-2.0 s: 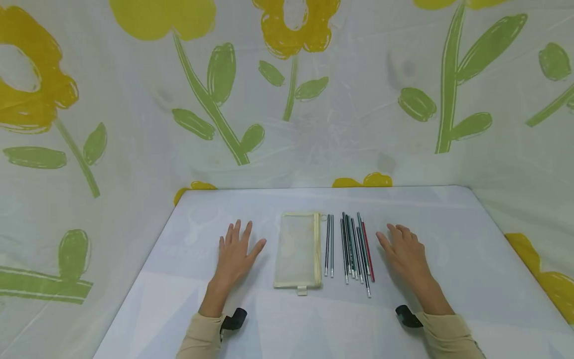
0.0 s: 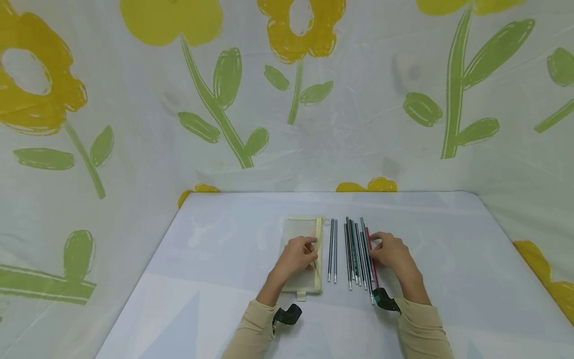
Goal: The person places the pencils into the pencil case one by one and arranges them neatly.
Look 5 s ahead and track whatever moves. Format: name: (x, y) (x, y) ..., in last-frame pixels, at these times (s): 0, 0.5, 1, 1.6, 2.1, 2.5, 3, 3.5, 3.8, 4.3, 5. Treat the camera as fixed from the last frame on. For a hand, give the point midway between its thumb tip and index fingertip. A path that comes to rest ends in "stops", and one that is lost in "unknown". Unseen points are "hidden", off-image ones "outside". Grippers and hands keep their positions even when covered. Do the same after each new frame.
cream mesh pencil case: (301, 256) (301, 254) (299, 251) (300, 250) (303, 248) (302, 248) (306, 247) (307, 248) (307, 248) (308, 247) (303, 244)
red pencil: (372, 257) (372, 256) (373, 255) (373, 255) (362, 252) (345, 248) (330, 244) (320, 250) (318, 250) (315, 248) hidden
left hand: (314, 248) (311, 243) (306, 239) (308, 239) (307, 237) (308, 236) (312, 235) (314, 235) (312, 234) (313, 234) (307, 231)
right hand: (372, 247) (372, 250) (372, 250) (369, 247) (356, 243) (341, 239) (327, 234) (324, 233) (327, 234) (323, 255) (365, 249)

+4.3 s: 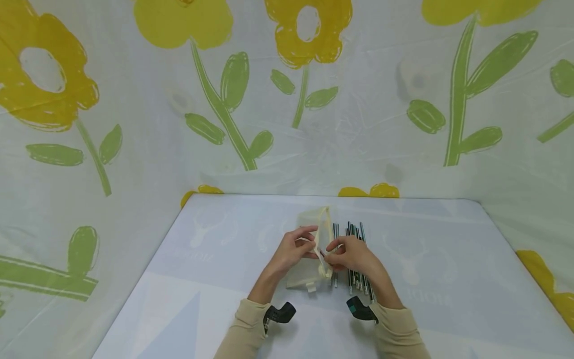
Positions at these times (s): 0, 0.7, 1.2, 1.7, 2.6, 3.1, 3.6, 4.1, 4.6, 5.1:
teal pencil: hidden (366, 252) (365, 251) (366, 249) (354, 243) (337, 241) (332, 239) (328, 238) (327, 238) hidden
right hand: (325, 258) (367, 254) (367, 255) (367, 251) (355, 243) (338, 240) (332, 236) (329, 234) stops

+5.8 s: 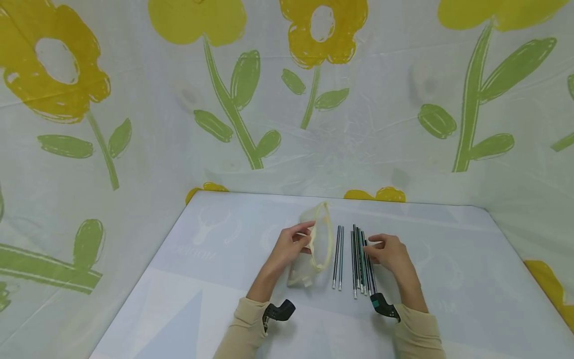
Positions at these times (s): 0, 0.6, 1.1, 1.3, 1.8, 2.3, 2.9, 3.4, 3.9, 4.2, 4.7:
cream mesh pencil case: (310, 246) (305, 246) (305, 245) (305, 246) (306, 247) (306, 246) (306, 246) (311, 248) (317, 251) (319, 253) (321, 254)
dark striped pencil: (370, 271) (371, 272) (370, 272) (369, 271) (368, 270) (370, 267) (369, 260) (358, 256) (343, 254) (341, 254) (341, 250)
left hand: (311, 231) (308, 232) (309, 233) (309, 233) (309, 233) (309, 233) (310, 234) (316, 237) (323, 239) (326, 241) (329, 241)
right hand: (366, 246) (370, 260) (370, 260) (369, 261) (367, 260) (368, 258) (367, 247) (355, 239) (341, 235) stops

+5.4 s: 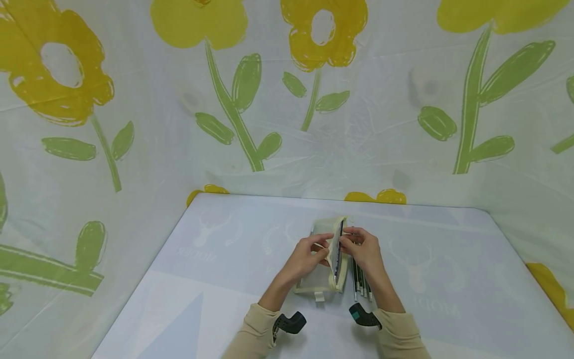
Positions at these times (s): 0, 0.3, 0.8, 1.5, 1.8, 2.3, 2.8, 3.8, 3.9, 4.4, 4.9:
cream mesh pencil case: (323, 256) (323, 256) (321, 255) (307, 249) stops
dark striped pencil: hidden hidden (367, 264) (366, 264) (365, 263) (365, 263) (366, 263) (355, 250) (355, 247) (340, 247) (328, 246)
left hand: (330, 244) (329, 244) (327, 241) (311, 235) stops
right hand: (341, 235) (340, 234) (351, 234) (366, 255) (367, 257) (366, 256) (367, 256) (358, 240) (356, 237) (342, 235) (328, 235)

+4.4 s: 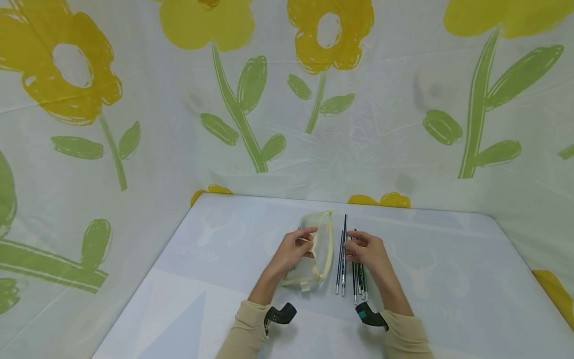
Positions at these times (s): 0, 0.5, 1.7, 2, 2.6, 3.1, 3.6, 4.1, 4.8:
dark striped pencil: (343, 249) (331, 248) (326, 247) (326, 247) (325, 247) hidden hidden hidden hidden
right hand: (345, 238) (331, 237) (328, 235) (327, 235) (327, 236) (331, 238) (354, 250) (361, 254) (361, 257)

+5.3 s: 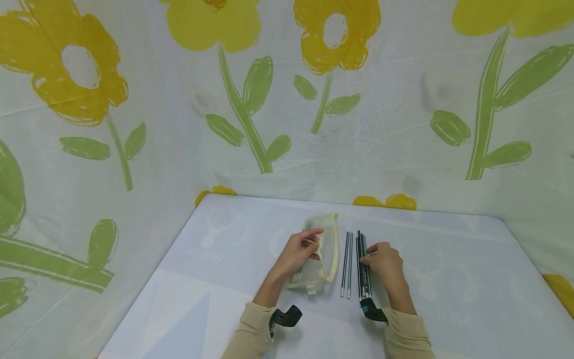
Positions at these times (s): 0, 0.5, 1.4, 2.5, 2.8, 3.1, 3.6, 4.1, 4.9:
green striped pencil: (367, 264) (367, 265) (371, 264) (347, 250) (338, 251) (336, 251) (337, 251) (334, 251) hidden
right hand: (366, 259) (366, 257) (368, 252) (349, 234) (339, 235) (338, 235) (338, 234) (335, 235) (348, 239)

